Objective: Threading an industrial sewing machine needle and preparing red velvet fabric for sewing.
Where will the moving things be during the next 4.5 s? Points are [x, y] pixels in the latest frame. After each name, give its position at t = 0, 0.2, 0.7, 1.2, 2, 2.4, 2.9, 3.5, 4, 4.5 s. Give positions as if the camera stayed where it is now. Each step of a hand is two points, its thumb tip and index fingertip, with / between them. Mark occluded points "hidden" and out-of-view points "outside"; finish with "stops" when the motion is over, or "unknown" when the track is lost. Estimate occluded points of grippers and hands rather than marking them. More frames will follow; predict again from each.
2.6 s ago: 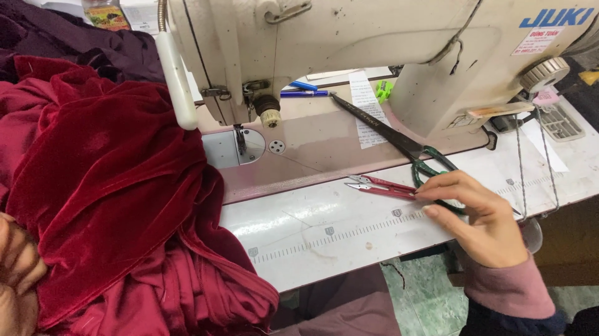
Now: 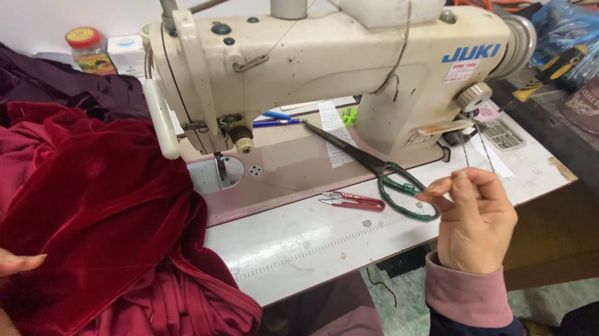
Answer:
hand sewing needle: hidden [502, 188] outside outside outside hidden hidden hidden hidden [340, 258]
length of thin red thread: hidden hidden [441, 238] [466, 230] [452, 231] [444, 232] [379, 235] [320, 253] [270, 268] [318, 252]
left hand: [45, 257]/[74, 278] [84, 249]/[112, 260] [344, 209]/[345, 219] [313, 198]/[310, 203] [279, 226]/[278, 225] [290, 230]/[293, 234] [287, 219]/[291, 223] [246, 239]/[244, 246] [248, 230]/[247, 237] [259, 261]/[270, 266]
right hand: [459, 177]/[459, 177] [517, 186]/[511, 190] outside outside outside unknown

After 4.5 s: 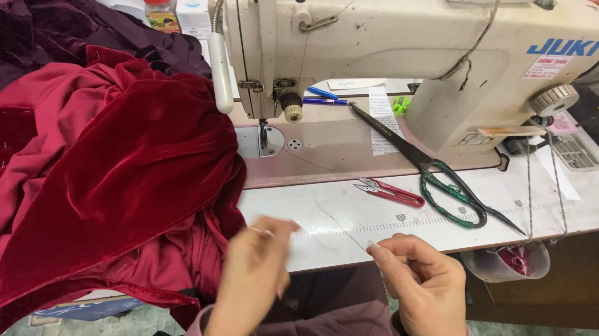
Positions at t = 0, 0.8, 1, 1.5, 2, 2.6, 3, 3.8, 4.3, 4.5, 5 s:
red thread snips: [391, 192] [391, 192] [391, 192] [378, 187] [326, 200] [307, 204] [330, 201] [375, 196] stops
hand sewing needle: [371, 244] hidden hidden hidden hidden hidden hidden [345, 205] [351, 222] [348, 227] [348, 232]
length of thin red thread: [348, 233] [320, 245] [294, 199] [292, 195] [286, 192] [287, 192] [303, 232] hidden hidden hidden hidden
left hand: [288, 229]/[298, 236] [308, 210]/[312, 219] [303, 212]/[304, 220] [297, 211]/[303, 221] [294, 206]/[303, 215] [294, 208]/[305, 216] [293, 207]/[304, 217] [321, 260]/[327, 268] [332, 242]/[330, 216] [342, 229]/[333, 214] [332, 235]/[335, 241]
right hand: [374, 250]/[375, 255] [334, 278]/[336, 285] [372, 231]/[364, 209] [386, 203]/[385, 190] [329, 195]/[319, 210] [303, 195]/[310, 216] [334, 185]/[337, 193] [349, 212]/[349, 215] [362, 219]/[372, 238] [357, 226]/[365, 241] [342, 230]/[340, 235]

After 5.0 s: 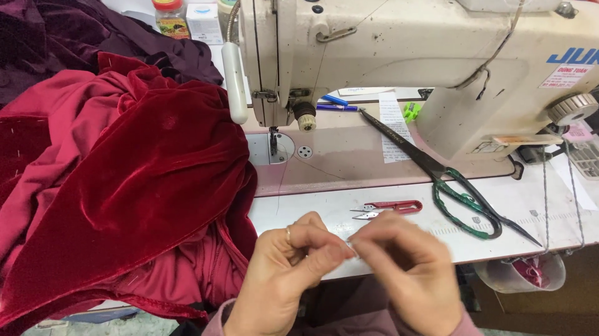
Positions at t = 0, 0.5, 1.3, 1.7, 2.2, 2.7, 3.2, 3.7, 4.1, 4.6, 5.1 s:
red thread snips: [388, 208] [388, 208] [388, 208] [388, 208] [388, 208] [388, 208] [386, 206] [396, 173] stops
hand sewing needle: [363, 246] [364, 250] [361, 249] [367, 241] [382, 240] [399, 238] hidden hidden hidden hidden [409, 194]
length of thin red thread: hidden hidden hidden [358, 243] [367, 232] [381, 242] [327, 241] [334, 248] [276, 244] [144, 319] [183, 303]
left hand: [347, 250]/[350, 255] [352, 255]/[350, 243] [354, 259]/[337, 273] [334, 258]/[335, 259] [312, 241]/[319, 232] [350, 252]/[354, 252] [300, 231]/[306, 231] [323, 245]/[332, 229] [156, 257]/[176, 247] outside outside
right hand: [357, 244]/[355, 249] [373, 249]/[384, 267] [370, 240]/[385, 258] [378, 240]/[389, 254] [422, 233]/[428, 247] [413, 234]/[420, 248] [407, 214]/[400, 206] [338, 257]/[324, 213] [370, 240]/[362, 241] [376, 219]/[374, 221] [412, 199]/[411, 198]

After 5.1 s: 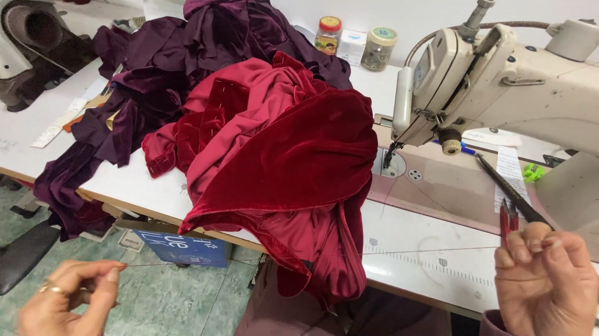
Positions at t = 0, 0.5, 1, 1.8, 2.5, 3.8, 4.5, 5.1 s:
hand sewing needle: [548, 244] [578, 240] [526, 241] [450, 242] [483, 267] [456, 261] [447, 260] [458, 252]
length of thin red thread: [314, 256] [336, 275] [370, 271] [435, 263] [513, 247] [452, 278] [448, 275] [441, 247]
left hand: [113, 267]/[122, 268] [151, 268]/[160, 264] [370, 261]/[378, 263] [424, 253]/[445, 248] [480, 263]/[473, 259] [444, 260]/[432, 263] [442, 259]/[423, 264] [405, 243]/[399, 254]
right hand: [549, 250]/[551, 248] [553, 252]/[550, 258] [417, 284]/[394, 242] [462, 240]/[463, 245] [488, 265]/[488, 270] [470, 261]/[479, 282] [459, 259]/[471, 280] [470, 252]/[480, 274]

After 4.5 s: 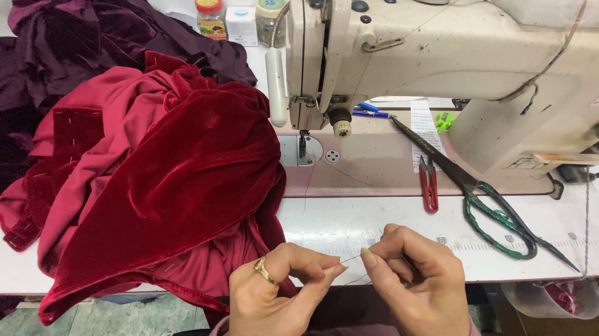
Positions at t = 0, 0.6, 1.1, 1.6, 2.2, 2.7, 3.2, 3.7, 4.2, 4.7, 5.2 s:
red velvet garment: [165, 179] [165, 179] [165, 179] [165, 179] [165, 179] [165, 179] [165, 179] [173, 189] [187, 197] [196, 201] [214, 177]
hand sewing needle: [354, 258] [366, 243] [420, 208] [478, 170] [424, 164] hidden hidden hidden hidden hidden hidden
length of thin red thread: [352, 279] [344, 247] [346, 256] [290, 241] [223, 261] [275, 258] [347, 261] [318, 282] hidden hidden hidden
left hand: [341, 265]/[320, 279] [304, 256]/[293, 276] [278, 247]/[268, 265] [107, 253]/[79, 281] outside outside [75, 321]/outside [185, 199]/[133, 138] [119, 89]/[113, 121] [163, 201]/[141, 109] [162, 102]/[149, 81]
right hand: [365, 253]/[380, 273] [377, 240]/[390, 262] [422, 208]/[418, 167] [468, 180]/[462, 173] [434, 164]/[431, 166] [450, 185]/[459, 191] [440, 202]/[425, 193] [184, 305]/[227, 297] [264, 256]/[278, 270] [307, 240]/[328, 259] [314, 238]/[341, 259]

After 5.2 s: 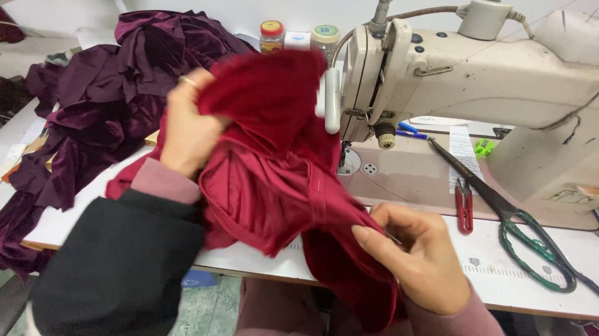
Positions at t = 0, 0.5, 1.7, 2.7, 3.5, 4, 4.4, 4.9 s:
red velvet garment: [267, 173] [271, 166] [266, 178] [265, 193] [256, 193] stops
hand sewing needle: hidden hidden hidden hidden [328, 237] [341, 228] [351, 222] [353, 237]
left hand: [237, 105]/[231, 88] [229, 125]/[222, 107] [161, 235]/[205, 245] [231, 244]/[237, 245] [257, 263]/[229, 258] [254, 263]/[228, 254] [255, 258]/[226, 244] [254, 253]/[232, 232]
right hand: [356, 230]/[378, 252] [363, 198]/[376, 222] [344, 215]/[357, 240] [471, 189]/[471, 164] [324, 277]/[316, 268] [392, 215]/[383, 196] [343, 248]/[335, 246] [342, 262]/[338, 267]

